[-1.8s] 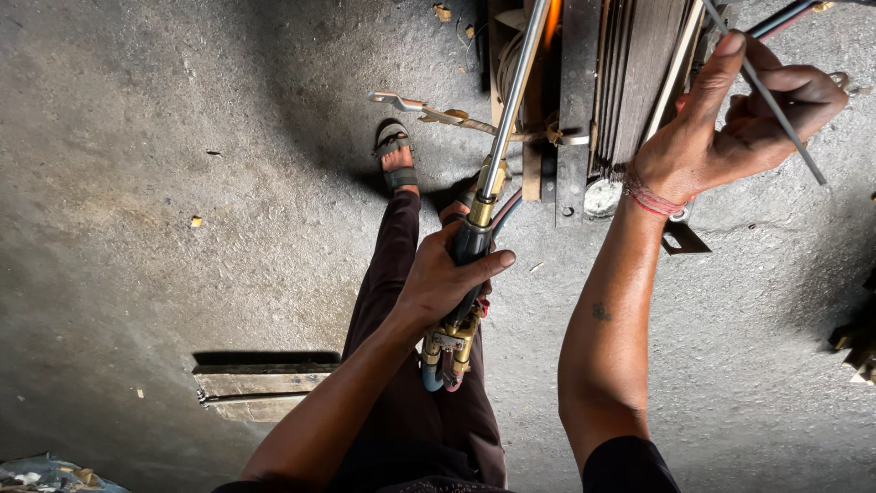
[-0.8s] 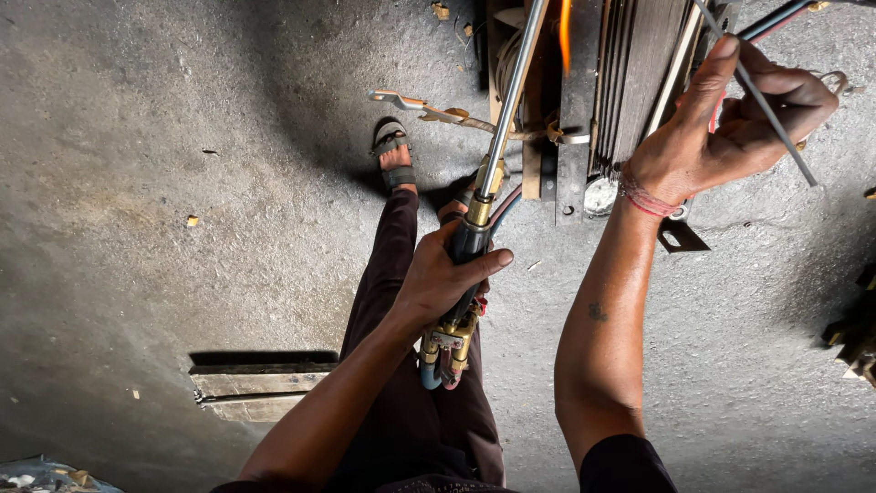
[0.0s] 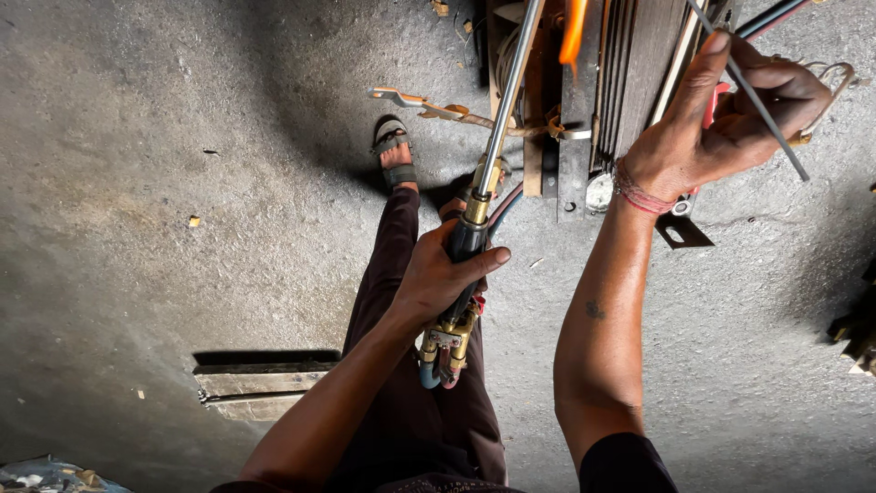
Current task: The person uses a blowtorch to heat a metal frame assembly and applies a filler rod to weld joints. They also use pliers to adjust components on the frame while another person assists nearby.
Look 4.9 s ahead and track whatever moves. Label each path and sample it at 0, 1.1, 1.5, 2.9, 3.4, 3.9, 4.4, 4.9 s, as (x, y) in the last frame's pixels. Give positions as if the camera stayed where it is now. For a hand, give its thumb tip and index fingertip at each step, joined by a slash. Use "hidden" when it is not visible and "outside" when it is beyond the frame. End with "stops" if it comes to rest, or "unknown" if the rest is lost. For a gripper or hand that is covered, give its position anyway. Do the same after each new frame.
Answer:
brass gas blowtorch with black handle: (480, 196) (483, 198) (480, 198) (226, 202) (229, 171) (234, 181) (239, 174) (243, 178)
thin grey filler rod: (746, 88) (777, 99) (774, 103) (745, 240) (732, 232) (739, 256) (741, 134) (715, 71)
left hand: (506, 257)/(486, 257) (509, 256)/(489, 261) (507, 258)/(485, 259) (291, 250)/(292, 243) (290, 212)/(296, 210) (292, 221)/(297, 219) (298, 215)/(303, 214) (302, 216)/(305, 214)
right hand: (723, 50)/(736, 91) (769, 72)/(788, 106) (773, 84)/(776, 121) (791, 308)/(772, 329) (791, 296)/(782, 317) (802, 299)/(783, 325) (784, 162)/(823, 195) (761, 92)/(801, 119)

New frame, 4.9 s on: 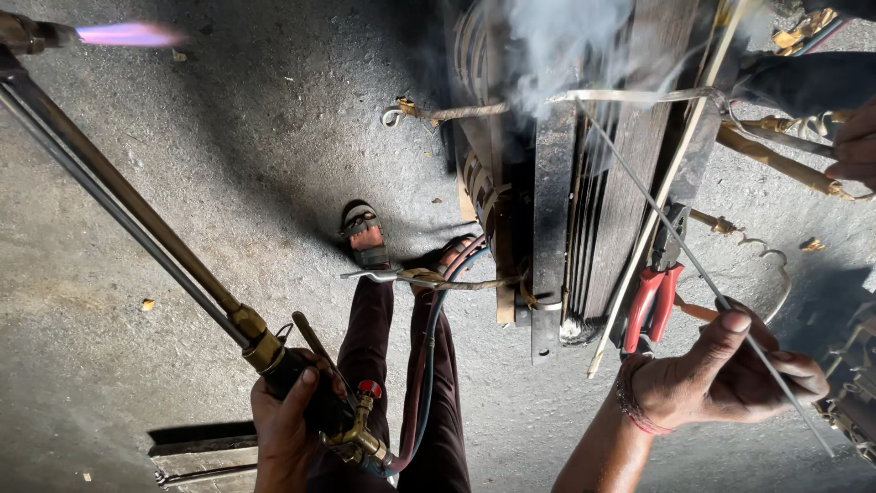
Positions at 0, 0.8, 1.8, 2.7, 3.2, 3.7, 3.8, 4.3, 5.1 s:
brass gas blowtorch with black handle: (248, 336) (240, 337) (228, 348) (215, 355) (219, 350) (208, 354) (206, 356) (201, 341) (206, 347)
thin grey filler rod: (705, 278) (700, 270) (696, 266) (681, 260) (678, 249) (682, 245) (681, 241) (671, 235) (635, 245)
left hand: (313, 370)/(312, 357) (305, 372)/(307, 364) (296, 378)/(299, 368) (283, 385)/(288, 375) (285, 381)/(290, 373) (279, 380)/(285, 371) (276, 380)/(282, 374) (271, 369)/(276, 363) (275, 372)/(281, 366)
right hand: (746, 318)/(779, 346) (733, 311)/(760, 344) (724, 294)/(750, 329) (708, 293)/(736, 327) (708, 288)/(736, 320) (712, 277)/(739, 305) (712, 279)/(741, 308) (704, 283)/(730, 303) (654, 273)/(676, 317)

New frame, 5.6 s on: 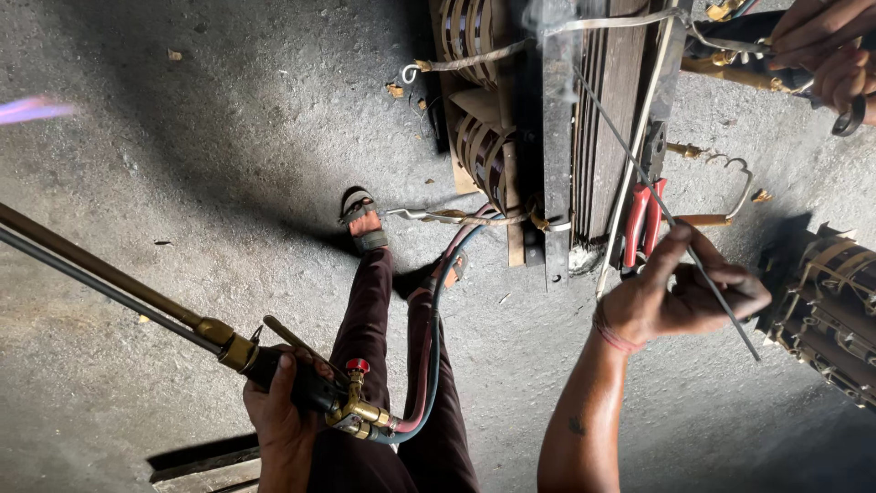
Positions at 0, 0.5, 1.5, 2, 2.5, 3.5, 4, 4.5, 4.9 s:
brass gas blowtorch with black handle: (216, 340) (213, 338) (209, 343) (201, 322) (187, 311) (187, 321) (181, 312) (177, 308) (180, 343)
thin grey filler rod: (665, 212) (694, 348) (652, 440) (543, 453) (565, 406) (591, 382) (571, 392) (576, 405) (620, 393)
left hand: (288, 357)/(292, 353) (287, 355)/(291, 354) (286, 344)/(286, 338) (280, 323)/(282, 316) (262, 298)/(270, 288) (262, 300)/(271, 294) (258, 294)/(271, 289) (257, 295)/(270, 286) (258, 325)/(269, 312)
right hand: (692, 238)/(706, 268) (718, 367)/(733, 391) (663, 467)/(671, 481) (545, 445)/(547, 451) (568, 404)/(572, 413) (595, 387)/(598, 397) (595, 403)/(584, 396) (599, 415)/(588, 406) (652, 437)/(637, 416)

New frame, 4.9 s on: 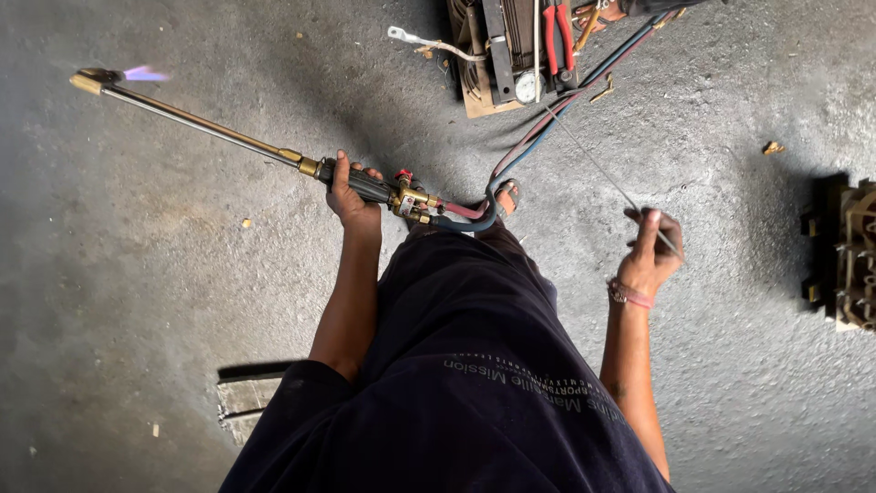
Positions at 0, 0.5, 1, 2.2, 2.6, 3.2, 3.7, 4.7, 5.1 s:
brass gas blowtorch with black handle: (292, 159) (281, 180) (293, 187) (294, 181) (291, 163) (291, 160) (313, 162) (322, 142) (326, 142)
thin grey filler rod: (613, 183) (603, 140) (587, 147) (542, 140) (530, 138) (518, 136) (421, 109) (346, 129) (342, 136)
left hand: (338, 154)/(345, 164) (329, 170)/(336, 172) (332, 177)/(339, 180) (341, 170)/(347, 173) (338, 158)/(344, 162) (334, 155)/(343, 157) (360, 161)/(368, 164) (373, 154)/(370, 147) (378, 151)/(372, 145)
right hand: (656, 214)/(645, 218) (669, 146)/(639, 155) (626, 137)/(609, 148) (575, 142)/(564, 152) (568, 147)/(558, 156) (565, 157)/(553, 163) (461, 141)/(458, 140) (390, 165)/(383, 159) (386, 168)/(383, 159)

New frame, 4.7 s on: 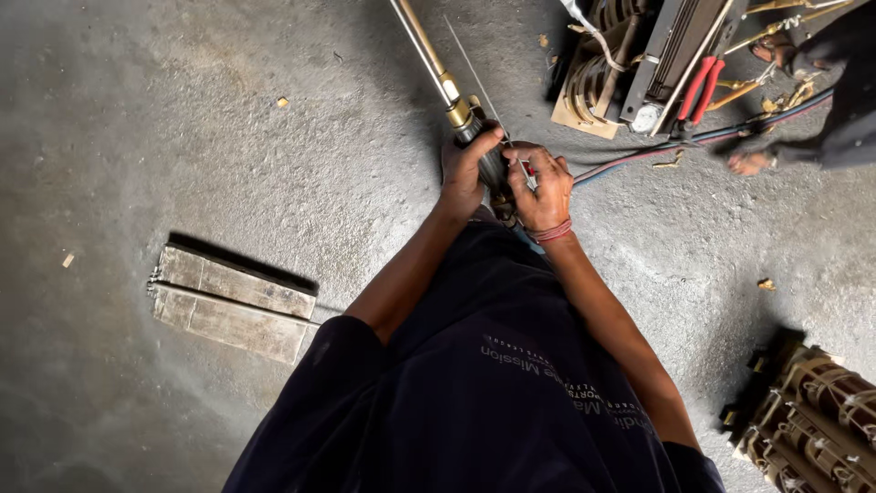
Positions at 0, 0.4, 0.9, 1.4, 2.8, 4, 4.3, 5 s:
brass gas blowtorch with black handle: (450, 96) (451, 97) (447, 99) (441, 104) (444, 126) (463, 95) (466, 57) (469, 25)
thin grey filler rod: (489, 101) (484, 108) (477, 87) (467, 82) (477, 111) (493, 84) (492, 54) (491, 36)
red-handled pliers: (709, 70) (709, 70) (709, 70) (709, 70) (679, 103) (697, 109) (680, 96) (697, 32)
left hand: (496, 141)/(495, 131) (499, 139)/(493, 127) (498, 140)/(492, 134) (493, 147)/(486, 136) (502, 175)/(485, 163) (525, 142)/(509, 131) (529, 108)/(511, 101) (528, 81)/(509, 76)
right hand: (509, 165)/(507, 155) (508, 168)/(510, 156) (509, 161)/(513, 167) (501, 157)/(507, 162) (658, 132)/(697, 116) (685, 124)/(704, 121) (684, 104)/(652, 114) (697, 35)/(661, 49)

